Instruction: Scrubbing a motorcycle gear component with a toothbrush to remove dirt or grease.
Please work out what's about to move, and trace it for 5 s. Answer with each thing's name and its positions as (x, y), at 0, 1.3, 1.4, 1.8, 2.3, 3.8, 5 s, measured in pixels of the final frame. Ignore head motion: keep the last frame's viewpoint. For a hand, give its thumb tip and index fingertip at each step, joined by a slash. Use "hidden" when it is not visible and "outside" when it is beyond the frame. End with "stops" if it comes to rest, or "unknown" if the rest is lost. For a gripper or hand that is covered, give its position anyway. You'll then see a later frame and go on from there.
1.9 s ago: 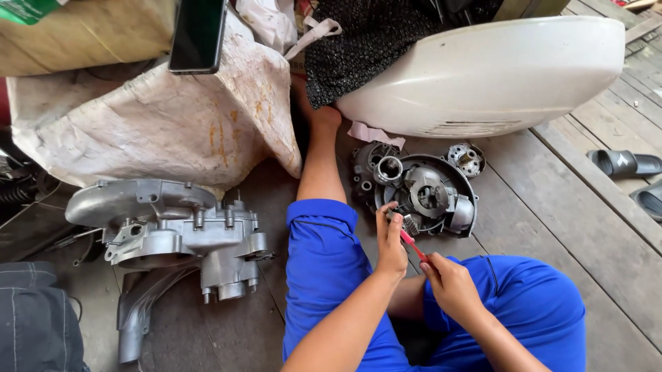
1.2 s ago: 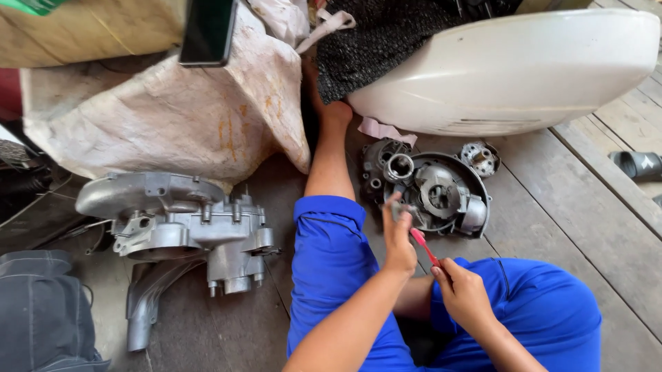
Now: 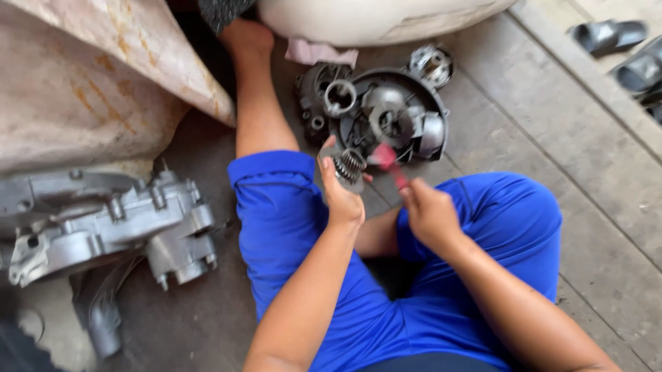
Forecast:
pink and red toothbrush: (398, 176) (388, 172) (371, 184) (393, 169) (374, 182) (399, 174) (407, 172)
left hand: (323, 155)/(330, 137) (317, 149)/(332, 137) (319, 148)/(334, 137) (318, 149)/(335, 138) (320, 149)/(338, 138) (322, 148)/(340, 143) (326, 153)/(342, 145)
right hand: (397, 196)/(401, 198) (395, 187)/(399, 183) (382, 195)/(386, 191) (394, 189)/(395, 182) (385, 193)/(385, 195) (412, 182)/(403, 184) (417, 182)/(413, 183)

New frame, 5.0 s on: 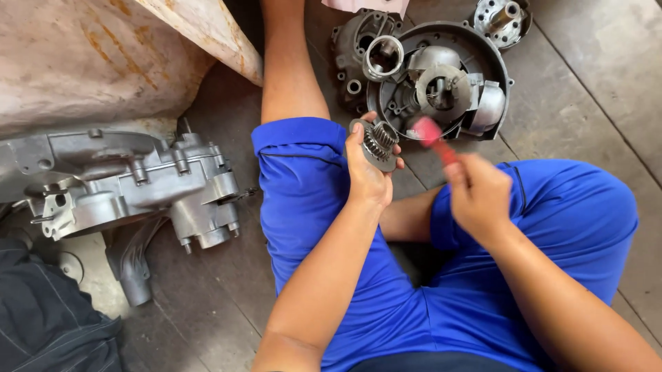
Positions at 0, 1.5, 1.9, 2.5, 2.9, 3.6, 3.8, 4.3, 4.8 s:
metal gear with round plate: (376, 144) (374, 149) (377, 145) (377, 142) (383, 143) (402, 142) (418, 157) (413, 166) (397, 158)
pink and red toothbrush: (443, 150) (413, 163) (402, 172) (446, 137) (441, 149) (445, 163) (454, 160) (453, 159) (446, 174)
left hand: (352, 125)/(370, 116) (349, 128)/(371, 119) (355, 126)/(372, 115) (358, 128)/(368, 117) (369, 131)/(370, 115) (398, 137)/(399, 108) (416, 165)/(431, 120) (397, 174)/(441, 139) (378, 159)/(424, 132)
right hand: (453, 162)/(448, 162) (423, 179)/(425, 181) (426, 176)/(433, 181) (441, 168)/(437, 174) (438, 175)/(439, 179) (464, 162)/(473, 174) (487, 149)/(481, 166) (474, 154)/(472, 178) (460, 162)/(459, 197)

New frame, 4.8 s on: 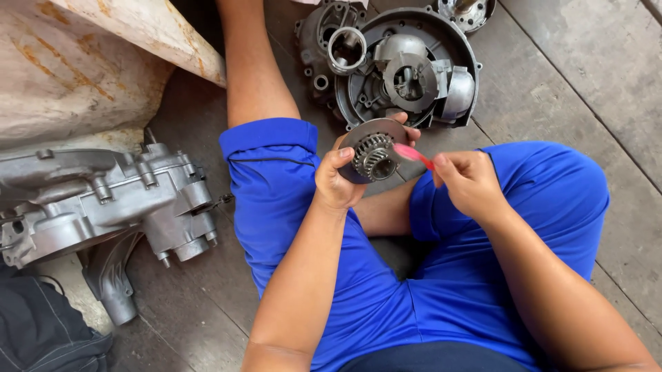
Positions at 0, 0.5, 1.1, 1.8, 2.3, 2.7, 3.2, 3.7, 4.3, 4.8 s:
metal gear with round plate: (373, 151) (370, 143) (374, 143) (370, 124) (371, 120) (373, 120) (371, 121) (373, 120) (377, 125) (371, 128)
pink and red toothbrush: (425, 162) (427, 142) (420, 146) (412, 131) (415, 138) (416, 139) (423, 143) (421, 158) (435, 126) (412, 143)
left hand: (353, 153)/(400, 122) (340, 147)/(396, 105) (342, 139)/(398, 102) (367, 122)/(354, 103) (377, 126)/(355, 108) (379, 123)/(354, 112) (377, 118)/(356, 110) (393, 131)/(356, 115) (386, 131)/(357, 122) (388, 130)/(363, 114)
right hand: (439, 149)/(439, 185) (442, 145)/(442, 189) (438, 145)/(430, 191) (432, 152)/(420, 166) (430, 160)/(423, 161) (431, 160)/(421, 162) (423, 164)/(415, 177) (427, 165)/(421, 172) (440, 152)/(427, 156) (422, 167)/(422, 170)

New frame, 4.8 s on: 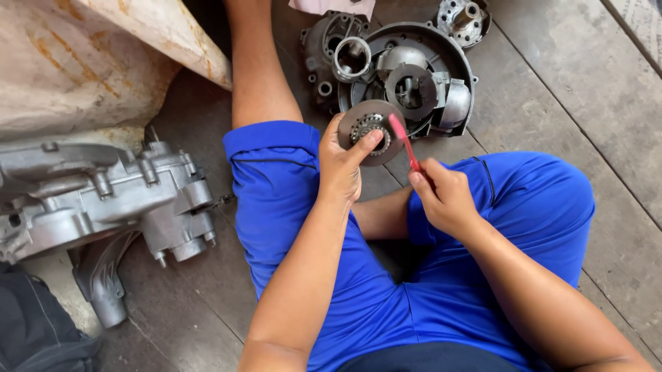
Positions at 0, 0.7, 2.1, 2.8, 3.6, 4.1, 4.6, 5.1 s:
pink and red toothbrush: (409, 150) (416, 162) (424, 143) (431, 141) (431, 142) (425, 149) (415, 158) (428, 151)
left hand: (388, 135)/(364, 119) (384, 127)/(356, 114) (385, 130)/(359, 104) (388, 134)/(365, 114) (396, 141)/(367, 111) (402, 147)/(369, 115) (401, 146)/(368, 114) (396, 138)/(359, 112)
right hand: (418, 173)/(418, 176) (414, 178)/(416, 183) (409, 175)/(413, 177) (414, 171)/(415, 170) (415, 167)/(424, 166) (428, 165)/(420, 165) (421, 176)/(418, 179) (415, 179)/(414, 185)

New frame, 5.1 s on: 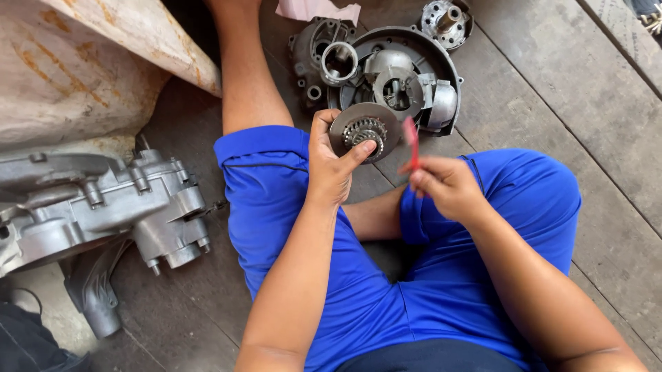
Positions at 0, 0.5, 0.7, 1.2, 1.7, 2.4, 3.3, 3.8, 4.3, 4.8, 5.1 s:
metal gear with round plate: (364, 132) (365, 134) (365, 134) (368, 136) (366, 136) (365, 131) (369, 136) (375, 144) (365, 147) (386, 175) (381, 163)
pink and red toothbrush: (415, 155) (399, 159) (399, 158) (381, 191) (394, 164) (417, 161) (419, 158) (405, 147) (418, 152) (403, 161) (409, 153)
left hand: (381, 143)/(345, 119) (381, 147)/(346, 122) (381, 147)/(346, 123) (381, 145)/(348, 121) (380, 145)/(346, 123) (384, 140)/(347, 120) (386, 146)/(353, 120) (397, 154)/(369, 124) (385, 156)/(366, 122) (401, 185)/(394, 151) (398, 168)/(383, 138)
right hand: (404, 183)/(403, 188) (408, 175)/(406, 176) (407, 177)/(407, 177) (394, 203)/(393, 199) (392, 187)/(391, 190) (407, 197)/(401, 201) (409, 179)/(412, 180) (412, 168)/(417, 171) (429, 165)/(430, 160) (425, 171)/(424, 164) (425, 167)/(425, 160)

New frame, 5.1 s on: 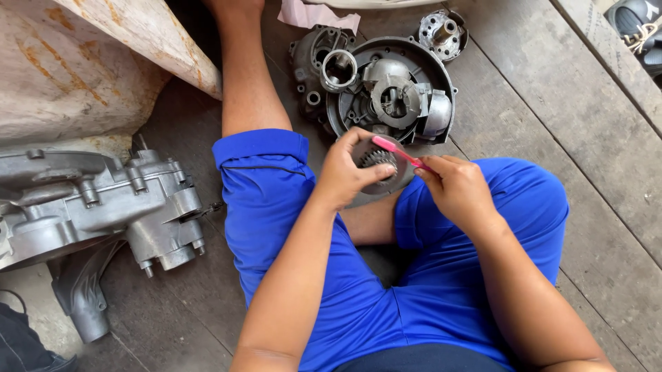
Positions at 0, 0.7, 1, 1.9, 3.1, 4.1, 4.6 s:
metal gear with round plate: (379, 165) (374, 155) (362, 140) (364, 149) (372, 160) (375, 159) (357, 146)
pink and red toothbrush: (405, 156) (410, 142) (407, 146) (406, 150) (413, 155) (403, 160) (395, 167)
left hand: (395, 171)/(380, 141) (389, 161)/(371, 125) (373, 142)/(338, 123) (386, 157)/(364, 128) (387, 162)/(370, 132) (391, 165)/(370, 137) (371, 149)/(348, 126)
right hand: (421, 170)/(421, 164) (422, 165)/(423, 159) (415, 169)/(416, 166) (417, 171)/(419, 171) (421, 174)/(425, 171) (415, 180)/(412, 172) (407, 188)/(412, 184)

